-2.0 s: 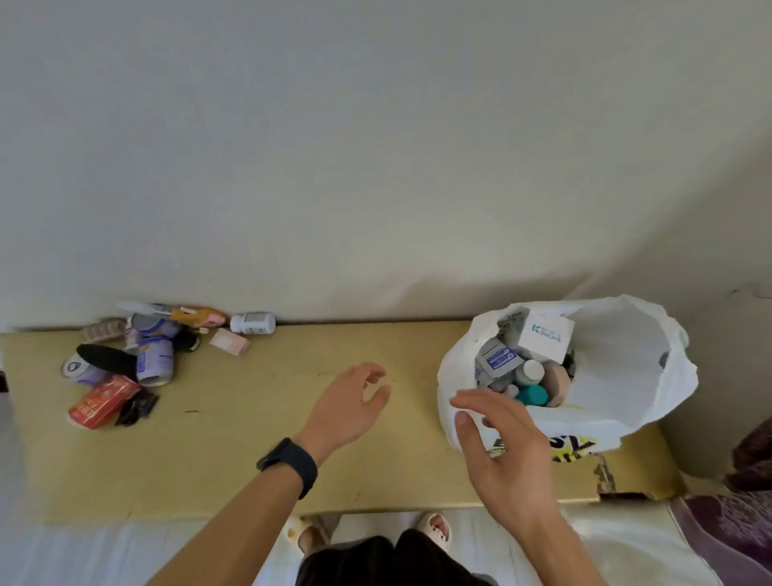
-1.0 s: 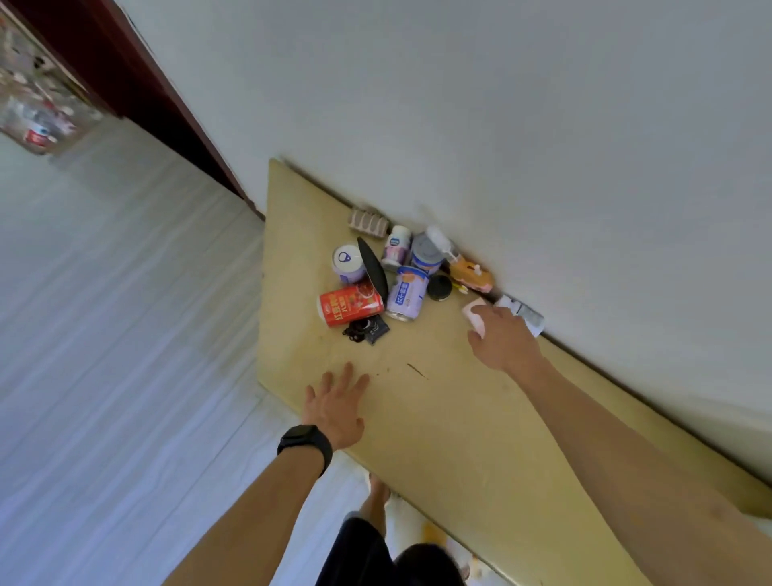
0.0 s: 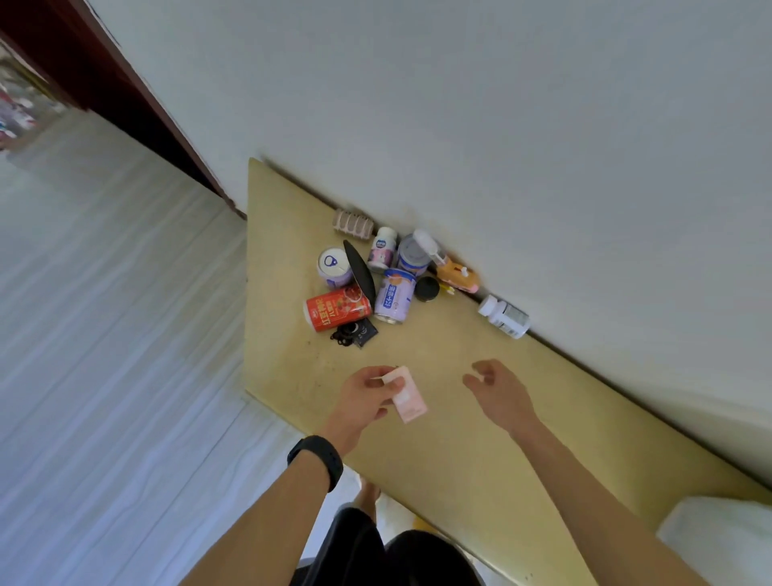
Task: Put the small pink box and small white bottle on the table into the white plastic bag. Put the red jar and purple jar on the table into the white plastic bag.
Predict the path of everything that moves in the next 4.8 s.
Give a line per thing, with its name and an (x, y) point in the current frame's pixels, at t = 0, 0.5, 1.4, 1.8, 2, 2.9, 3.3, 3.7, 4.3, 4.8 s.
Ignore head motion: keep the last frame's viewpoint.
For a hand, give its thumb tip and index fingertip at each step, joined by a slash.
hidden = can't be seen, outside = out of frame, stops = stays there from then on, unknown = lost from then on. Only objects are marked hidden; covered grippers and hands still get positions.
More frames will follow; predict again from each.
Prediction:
small pink box: (405, 394) (365, 419) (724, 580) outside outside hidden hidden hidden hidden hidden
small white bottle: (504, 317) (481, 339) outside outside outside outside hidden hidden hidden hidden
white plastic bag: (719, 541) (719, 541) (719, 541) (719, 541) (719, 541) (730, 554) (732, 553) (713, 573) (717, 557) (717, 557)
left hand: (401, 378)/(396, 371) (359, 407)/(350, 399) outside outside outside outside outside outside outside (407, 486)/(405, 461)
right hand: (466, 377)/(471, 369) (480, 363)/(494, 331) outside outside outside outside outside outside outside (505, 508)/(488, 476)

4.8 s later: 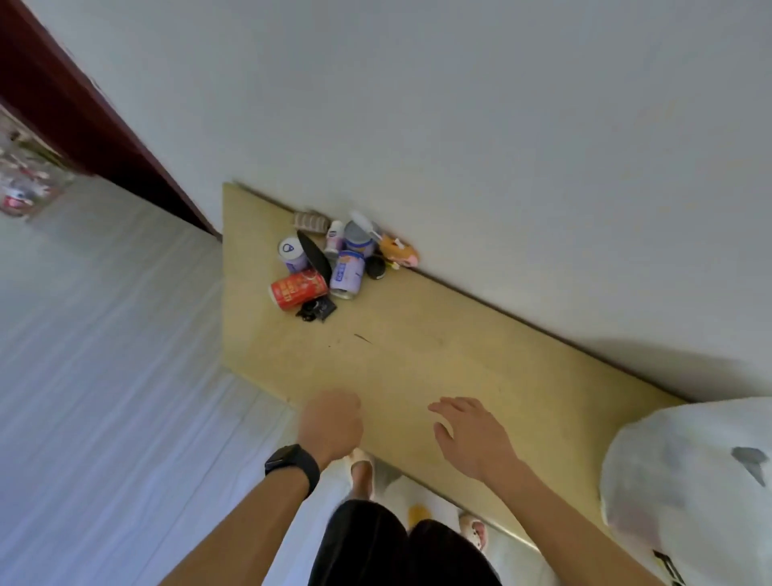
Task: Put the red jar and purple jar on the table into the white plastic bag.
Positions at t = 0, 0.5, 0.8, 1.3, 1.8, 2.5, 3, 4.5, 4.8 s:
red can: (299, 289) (299, 289) (299, 289) (302, 289) (292, 312) (553, 380) outside outside outside
purple can: (347, 274) (347, 274) (354, 275) (384, 331) (396, 327) (675, 471) outside outside outside
left hand: (357, 415)/(359, 401) (283, 385)/(283, 349) (279, 349)/(270, 334) (299, 309)/(283, 288) (287, 313)/(282, 322) (546, 365)/(516, 353) outside outside outside
right hand: (438, 419)/(427, 400) (336, 293)/(337, 270) (336, 295)/(343, 292) (372, 347)/(382, 346) (382, 339)/(411, 330) (680, 494)/(669, 459) outside outside outside

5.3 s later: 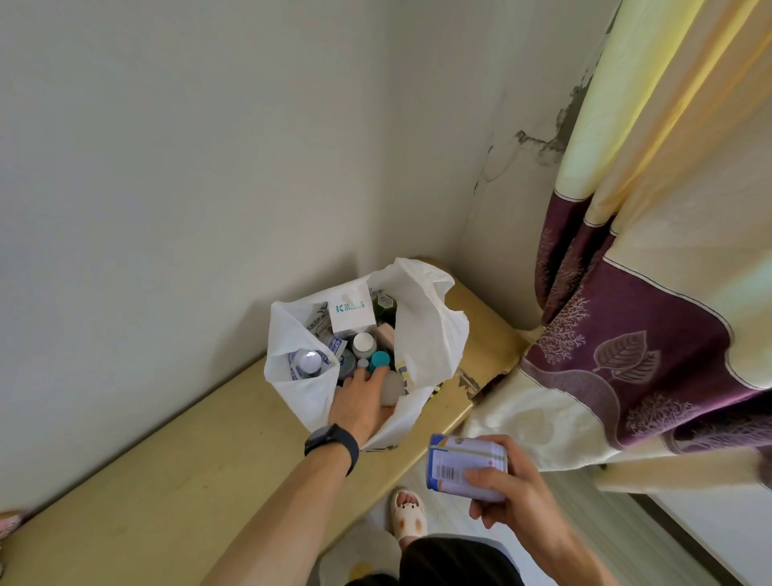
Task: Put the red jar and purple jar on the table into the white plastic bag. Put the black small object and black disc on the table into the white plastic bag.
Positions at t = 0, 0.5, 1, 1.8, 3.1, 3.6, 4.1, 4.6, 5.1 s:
purple can: (467, 469) (446, 425) (359, 361) (308, 387) stops
white plastic bag: (367, 353) (367, 353) (369, 356) (376, 355) (350, 342) (362, 337) (355, 344) (383, 332) (383, 332)
left hand: (395, 402)/(388, 367) (352, 388)/(361, 362) (254, 424)/(263, 378) (288, 371)/(271, 325) (233, 406)/(194, 333) (249, 386)/(243, 384) (262, 392)/(237, 344) (219, 445)/(187, 403) outside
right hand: (466, 485)/(466, 454) (442, 435)/(445, 411) (349, 382)/(360, 345) (461, 338)/(446, 287) (383, 344)/(396, 299) (380, 342)/(382, 305) (390, 364)/(386, 304) (290, 425)/(283, 392) outside

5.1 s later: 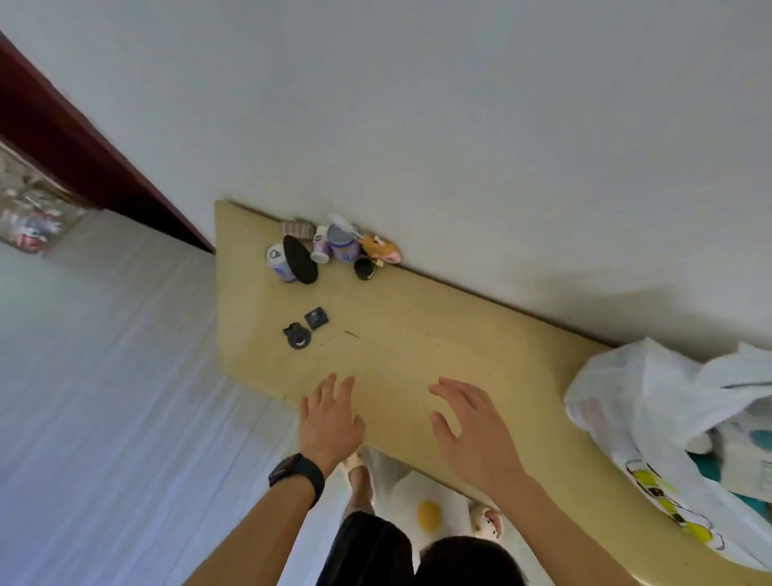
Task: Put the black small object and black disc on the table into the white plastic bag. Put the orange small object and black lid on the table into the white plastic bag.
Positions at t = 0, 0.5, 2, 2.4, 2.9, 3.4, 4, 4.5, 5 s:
small black object with tag: (305, 329) (305, 329) (501, 413) outside outside outside hidden hidden hidden
black disc: (300, 260) (300, 260) (393, 341) (695, 342) (682, 442) stops
white plastic bag: (682, 447) (682, 447) (682, 447) (682, 447) (682, 447) (732, 446) outside stops
left hand: (357, 414)/(349, 371) (271, 350)/(262, 320) (376, 351)/(380, 349) (723, 374)/(718, 381) outside outside (565, 353)/(575, 331) (335, 361)/(339, 341) (293, 372)/(301, 340)
right hand: (437, 417)/(429, 390) (308, 338)/(300, 315) (521, 411)/(513, 401) outside outside outside outside (411, 344)/(405, 332) (374, 247)/(381, 238)

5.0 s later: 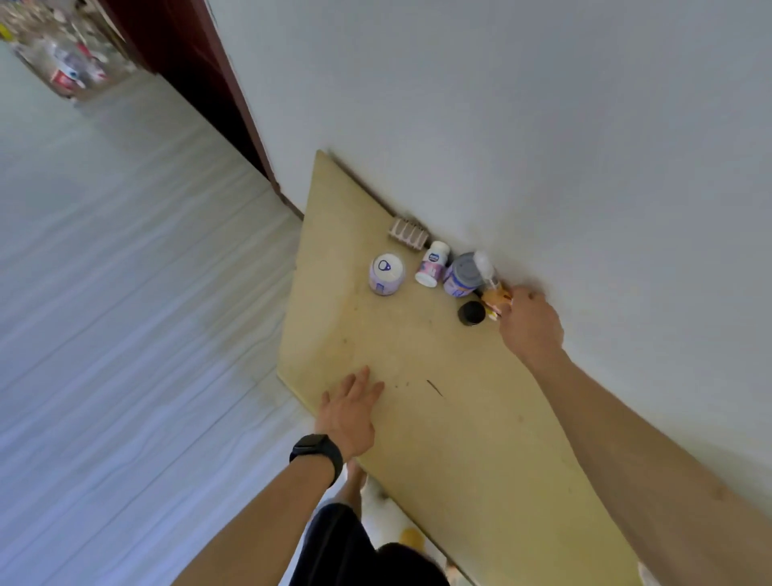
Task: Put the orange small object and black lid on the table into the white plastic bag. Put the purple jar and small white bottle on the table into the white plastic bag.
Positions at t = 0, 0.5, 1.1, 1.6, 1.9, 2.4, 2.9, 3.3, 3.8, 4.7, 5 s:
orange toy with white handle: (497, 297) (501, 299) (559, 405) (589, 505) outside outside outside outside outside outside outside
small black lid: (472, 313) (472, 313) (472, 313) (449, 369) (551, 441) outside hidden hidden hidden hidden hidden
left hand: (364, 421)/(380, 379) (387, 389)/(401, 361) (443, 361)/(464, 330) (452, 377)/(455, 361) (567, 466)/(567, 440) outside outside outside outside outside outside
right hand: (508, 310)/(518, 300) (505, 305)/(525, 304) (583, 434)/(580, 438) (632, 554)/(622, 555) outside outside outside outside outside outside outside

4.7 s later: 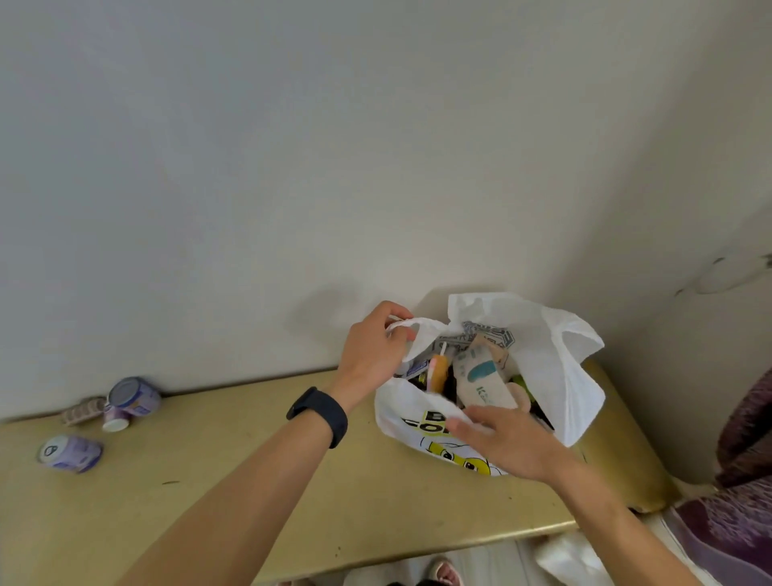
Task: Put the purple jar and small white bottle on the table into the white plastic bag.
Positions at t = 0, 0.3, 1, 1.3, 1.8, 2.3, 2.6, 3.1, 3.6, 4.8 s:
purple can: (134, 396) (134, 396) (134, 396) (134, 396) (133, 398) (173, 448) (187, 475) (277, 486) (506, 511) outside
purple can: (70, 453) (70, 453) (70, 453) (70, 453) (70, 453) (70, 453) (92, 463) (194, 468) (382, 347) (478, 423)
white plastic bag: (489, 382) (485, 383) (501, 395) (501, 395) (501, 395) (501, 395) (501, 395) (501, 395) (501, 395) (446, 397)
left hand: (400, 327)/(411, 320) (412, 333)/(413, 318) (176, 501)/(181, 479) (88, 547)/(96, 524) (66, 577)/(56, 531) (65, 472)/(33, 444) (83, 469)/(84, 450) (181, 461)/(191, 451) (378, 343)/(382, 327) (480, 429)/(491, 398)
right hand: (450, 422)/(461, 443) (447, 464)/(449, 464) (221, 470)/(215, 458) (153, 484)/(151, 480) (117, 411)/(111, 392) (145, 463)/(162, 437) (150, 460)/(169, 481) (251, 445)/(226, 457) (494, 519)/(431, 466) outside/(606, 509)

